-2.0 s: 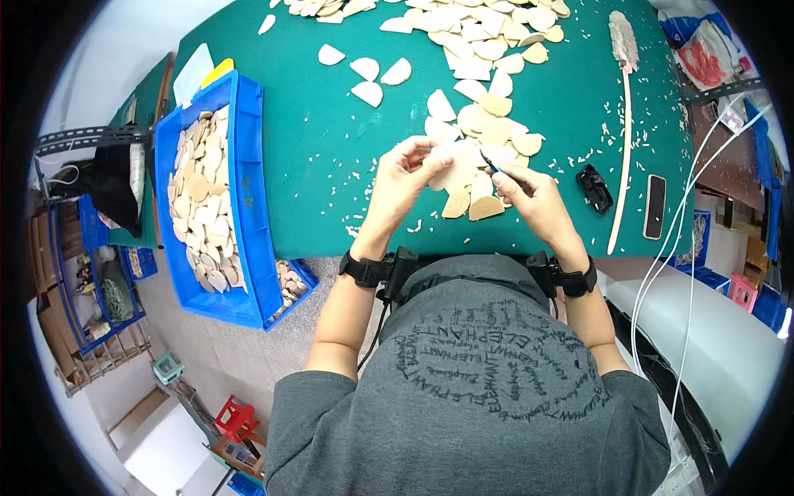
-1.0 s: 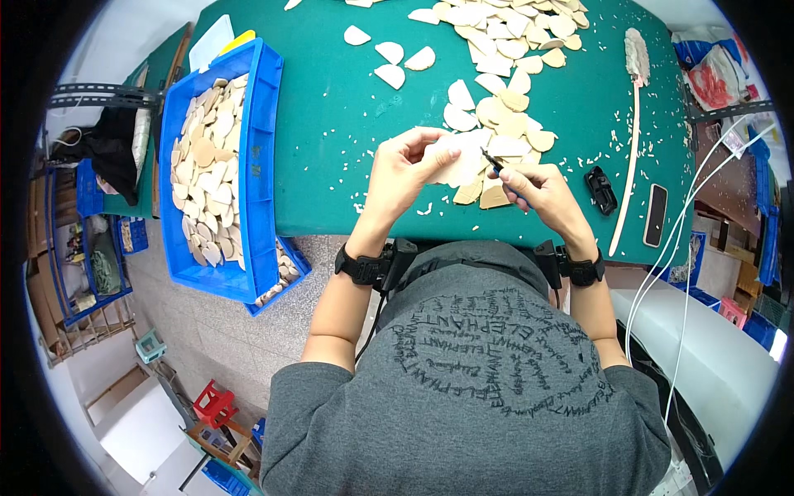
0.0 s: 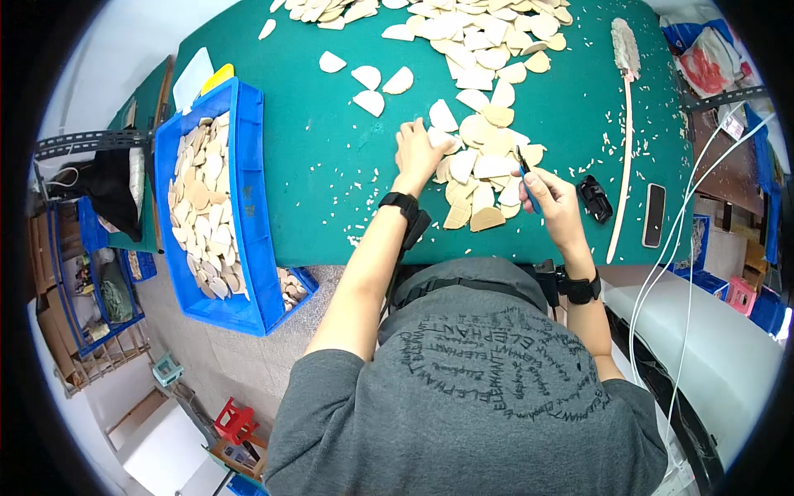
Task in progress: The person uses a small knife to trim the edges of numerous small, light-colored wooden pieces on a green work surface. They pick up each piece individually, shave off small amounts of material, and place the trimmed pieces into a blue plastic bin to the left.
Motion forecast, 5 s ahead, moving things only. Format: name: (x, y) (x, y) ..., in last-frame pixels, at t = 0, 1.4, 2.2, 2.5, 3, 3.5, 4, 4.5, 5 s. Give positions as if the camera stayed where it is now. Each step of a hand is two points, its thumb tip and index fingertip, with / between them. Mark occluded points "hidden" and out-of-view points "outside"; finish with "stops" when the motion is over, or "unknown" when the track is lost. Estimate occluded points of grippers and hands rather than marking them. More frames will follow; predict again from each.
blue-handled cutters: (527, 177) (491, 190) (488, 192) (496, 180) (526, 183) (520, 184) (485, 192) (479, 197) (479, 202)
half-round wooden piece: (443, 140) (432, 194) (430, 197) (386, 199) hidden hidden hidden hidden hidden
half-round wooden piece: (443, 117) (443, 117) (443, 117) (443, 117) (443, 117) (438, 136) (442, 190) (437, 203) (436, 208)
left hand: (451, 144)/(420, 121) (454, 189)/(448, 170) (454, 189)/(447, 173) (401, 184)/(396, 170) (400, 117)/(378, 108) (446, 136)/(450, 131) (460, 205)/(448, 163) (456, 215)/(445, 173) (454, 219)/(445, 181)
right hand: (527, 176)/(513, 175) (480, 201)/(481, 182) (482, 197)/(476, 190) (490, 188)/(484, 184) (523, 189)/(517, 176) (519, 193)/(512, 183) (484, 204)/(476, 191) (477, 209)/(472, 194) (476, 211)/(470, 205)

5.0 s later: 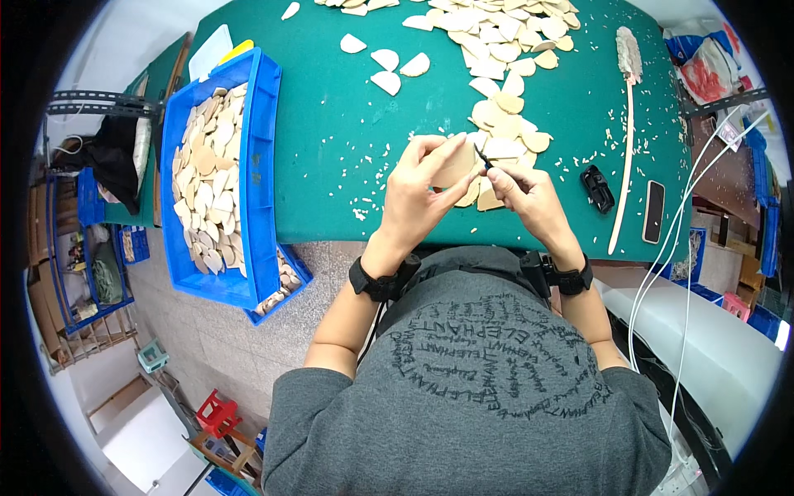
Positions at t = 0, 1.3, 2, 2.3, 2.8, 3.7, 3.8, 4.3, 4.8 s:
blue-handled cutters: (493, 167) (562, 171) (511, 149) (509, 154) (491, 174) (489, 171) (488, 170) (486, 170) (471, 169)
half-round wooden piece: hidden (461, 115) (477, 160) (442, 159) (446, 155) (443, 157) (443, 157) (442, 156) (425, 161)
left hand: (469, 179)/(464, 138) (452, 118)/(451, 119) (479, 152)/(482, 134) (444, 132)/(462, 133) (466, 166)/(452, 136) (469, 167)/(455, 138) (469, 167)/(455, 138) (467, 167)/(454, 140) (452, 168)/(437, 143)
right hand: (491, 173)/(483, 171) (561, 167)/(548, 169) (495, 160)/(489, 146) (500, 162)/(492, 165) (478, 186)/(474, 168) (477, 181)/(478, 163) (475, 182)/(477, 163) (475, 178)/(472, 166) (460, 181)/(461, 177)

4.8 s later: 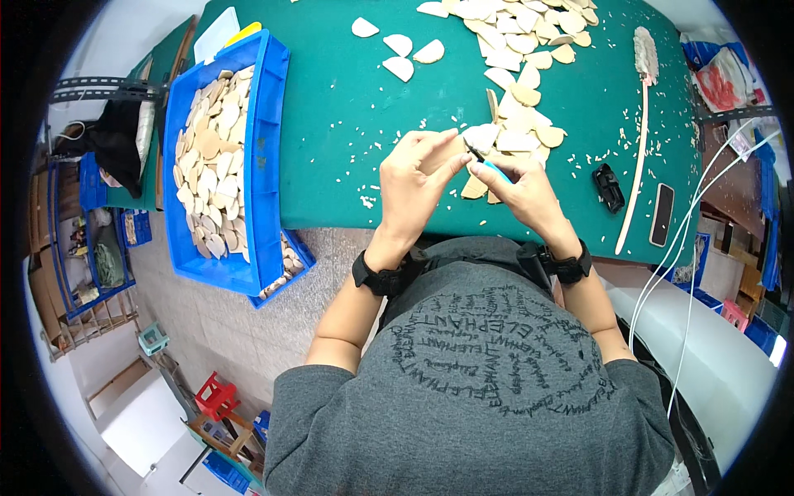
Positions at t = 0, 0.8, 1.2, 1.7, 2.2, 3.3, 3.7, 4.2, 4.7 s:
blue-handled cutters: (486, 162) (550, 173) (537, 169) (510, 165) (500, 165) (559, 174) (524, 167) (505, 169) (506, 170)
half-round wooden piece: (480, 136) (482, 135) (478, 134) (461, 152) (449, 155) hidden hidden hidden hidden
half-round wooden piece: hidden hidden hidden hidden hidden (477, 138) (469, 151) (461, 158) (456, 161)
left hand: (468, 160)/(453, 133) (488, 140)/(469, 123) (486, 142)/(480, 135) (474, 156)/(471, 134) (465, 157)/(460, 136) (478, 137)/(467, 124) (473, 135)/(475, 132) (474, 150)/(472, 139) (475, 156)/(471, 145)
right hand: (475, 174)/(476, 169) (536, 174)/(535, 175) (526, 174)/(523, 169) (498, 171)/(494, 158) (485, 173)/(487, 157) (547, 176)/(546, 169) (512, 174)/(514, 162) (491, 180)/(495, 159) (491, 179)/(495, 162)

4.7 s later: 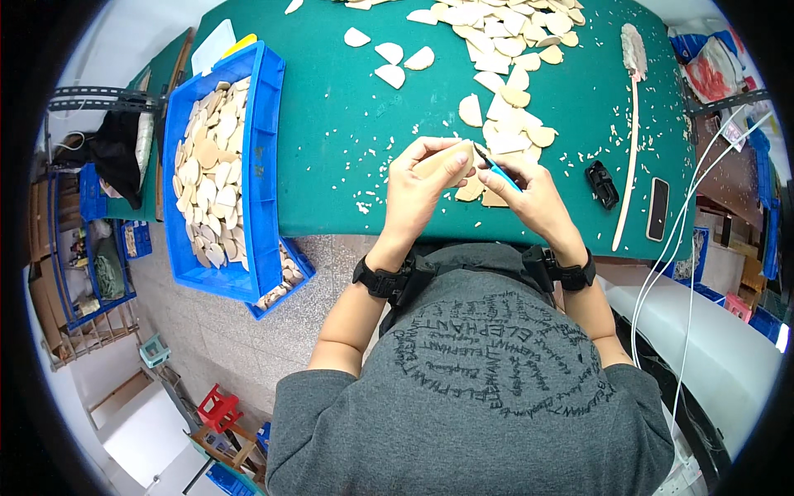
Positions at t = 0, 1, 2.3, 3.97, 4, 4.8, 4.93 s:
blue-handled cutters: (496, 169) (495, 170) (484, 158) (483, 133) (488, 133) (561, 165) (542, 162)
half-round wooden piece: (445, 161) (443, 163) (431, 158) (386, 161) (347, 153) hidden hidden
left hand: (464, 155)/(460, 145) (465, 159)/(461, 148) (438, 151)/(441, 140) (359, 144)/(373, 141) (332, 139)/(345, 135) (482, 118)/(469, 118) (485, 117)/(477, 117)
right hand: (481, 177)/(485, 162) (481, 181)/(482, 173) (470, 175)/(481, 142) (462, 135)/(461, 147) (468, 134)/(468, 145) (543, 166)/(543, 166) (526, 162)/(525, 161)

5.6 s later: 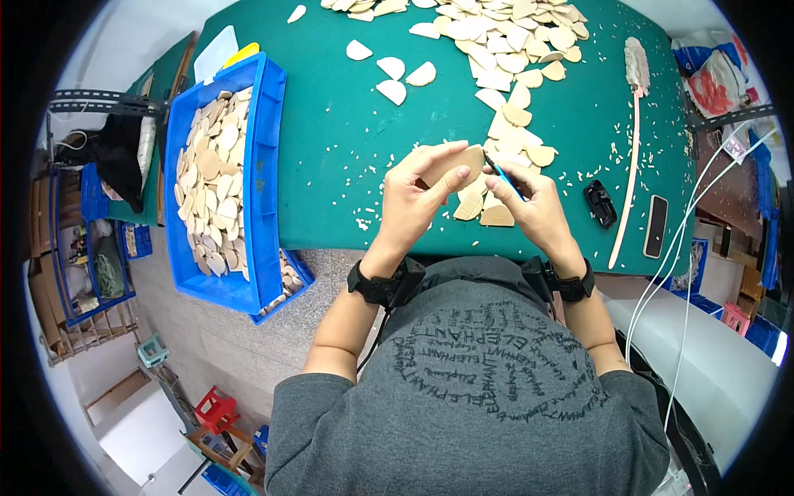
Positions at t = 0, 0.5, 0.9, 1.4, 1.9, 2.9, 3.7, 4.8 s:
blue-handled cutters: (502, 175) (498, 180) (527, 171) (543, 191) (509, 188) (504, 188) (503, 189) (536, 187)
half-round wooden piece: (454, 166) (446, 180) (218, 176) hidden hidden hidden hidden hidden
half-round wooden piece: (468, 208) (468, 208) (468, 208) (470, 193) (460, 169) (457, 181) (458, 181) hidden
left hand: (467, 171)/(464, 147) (463, 176)/(461, 152) (219, 177)/(207, 173) (476, 202)/(461, 199) (457, 171)/(454, 152) (471, 197)/(463, 164) (473, 196)/(466, 165) (478, 195)/(473, 172)
right hand: (487, 183)/(489, 170) (485, 188)/(485, 177) (511, 176)/(509, 174) (533, 196)/(531, 193) (497, 197)/(496, 183) (489, 194)/(488, 179) (490, 193)/(485, 183) (526, 193)/(524, 193)

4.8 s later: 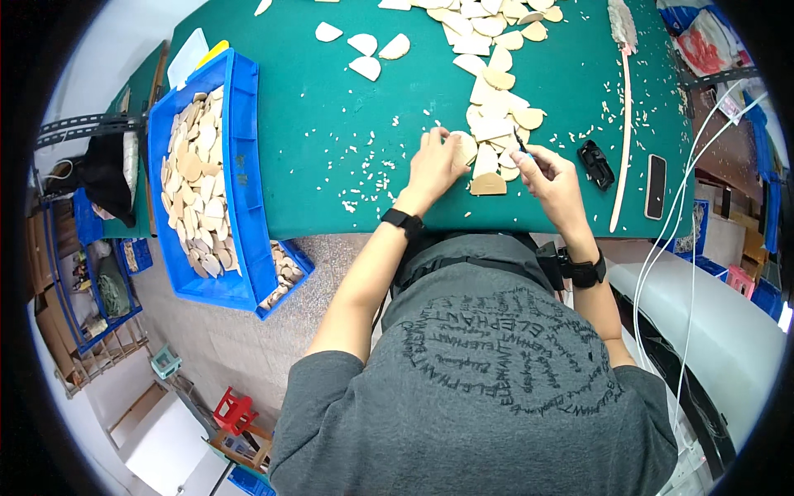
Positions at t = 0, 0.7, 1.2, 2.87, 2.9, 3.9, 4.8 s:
blue-handled cutters: (525, 150) (495, 157) (489, 163) (529, 163) (527, 162) (490, 157) (552, 139)
half-round wooden piece: (463, 148) (445, 161) (438, 163) hidden hidden hidden hidden
half-round wooden piece: hidden hidden hidden (469, 146) (468, 146) (445, 156) hidden
left hand: (467, 165)/(458, 141) (457, 161)/(450, 135) (451, 161)/(445, 140) (472, 137)/(469, 122) (474, 136)/(474, 118) (464, 145)/(449, 108) (270, 134)/(256, 132)
right hand: (515, 157)/(513, 157) (484, 167)/(477, 156) (478, 172)/(473, 157) (518, 163)/(518, 155) (514, 164)/(515, 154) (477, 165)/(480, 161) (540, 144)/(537, 143)

